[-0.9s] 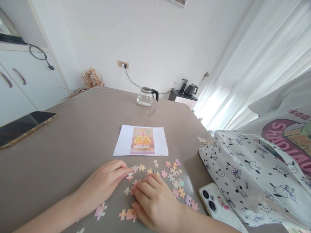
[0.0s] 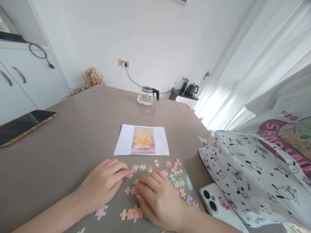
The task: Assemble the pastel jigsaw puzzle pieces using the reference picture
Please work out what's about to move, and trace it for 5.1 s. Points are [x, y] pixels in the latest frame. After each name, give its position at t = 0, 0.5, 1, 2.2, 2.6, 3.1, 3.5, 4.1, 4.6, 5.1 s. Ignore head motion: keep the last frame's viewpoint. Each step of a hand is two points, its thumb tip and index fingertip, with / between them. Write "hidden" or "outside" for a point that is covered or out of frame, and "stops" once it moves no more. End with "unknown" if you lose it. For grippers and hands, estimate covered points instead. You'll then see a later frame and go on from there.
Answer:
cream and pink puzzle piece: [136, 168] [135, 167] [134, 168] [140, 171] [146, 174] [144, 176] [148, 172] stops
left hand: [120, 172]/[130, 176] [120, 171]/[129, 173] [119, 170]/[127, 173] [123, 167]/[129, 170] [123, 178]/[133, 180] [124, 180]/[134, 182] [123, 180]/[133, 183] [122, 175]/[130, 176] [118, 165]/[123, 166] [110, 159]/[112, 163]
right hand: [140, 194]/[134, 189] [138, 169]/[137, 167] [138, 165]/[135, 167] [146, 172]/[143, 171] [152, 176]/[150, 175] [150, 177]/[147, 177] [154, 173]/[151, 173] [152, 175]/[149, 173] [154, 174]/[149, 173] [166, 169]/[159, 172]

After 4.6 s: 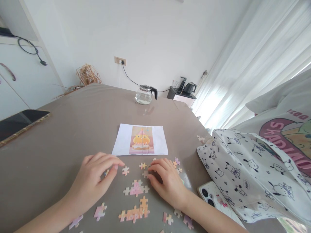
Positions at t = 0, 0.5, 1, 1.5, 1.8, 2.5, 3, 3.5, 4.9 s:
left hand: [116, 166]/[121, 167] [107, 160]/[110, 164] [115, 164]/[119, 168] [116, 166]/[119, 168] [116, 165]/[119, 169] [115, 167]/[118, 168] [115, 167]/[118, 169] [116, 167]/[119, 169] [134, 190]/[135, 182]
right hand: [153, 174]/[149, 172] [165, 168]/[159, 172] [158, 175]/[147, 174] [162, 169]/[152, 167] [168, 159]/[163, 159] [159, 170]/[158, 169] [162, 166]/[160, 170] [166, 162]/[160, 161] [140, 187]/[136, 188]

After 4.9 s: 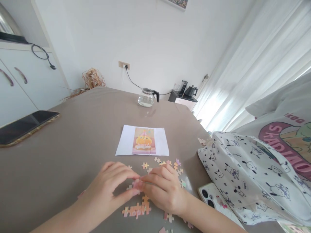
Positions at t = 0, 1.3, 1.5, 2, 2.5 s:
pink puzzle piece: [138, 182] [137, 182] [136, 182] [136, 183] [130, 177]
left hand: [137, 188]/[138, 180] [137, 185]/[139, 174] [133, 184]/[135, 176] [133, 185]/[134, 179] [128, 174]/[136, 174]
right hand: [142, 184]/[139, 184] [141, 187]/[142, 186] [142, 186]/[142, 187] [141, 186]/[143, 186] [156, 168]/[151, 169]

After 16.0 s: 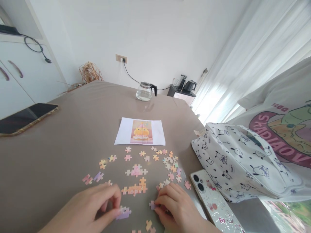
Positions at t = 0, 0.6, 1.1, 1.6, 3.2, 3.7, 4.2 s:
right hand: [158, 204]/[155, 207] [156, 205]/[155, 207] [157, 205]/[155, 206] [153, 208]/[153, 207] [157, 207]/[154, 211] [152, 211]/[149, 211] [156, 208]/[149, 211]

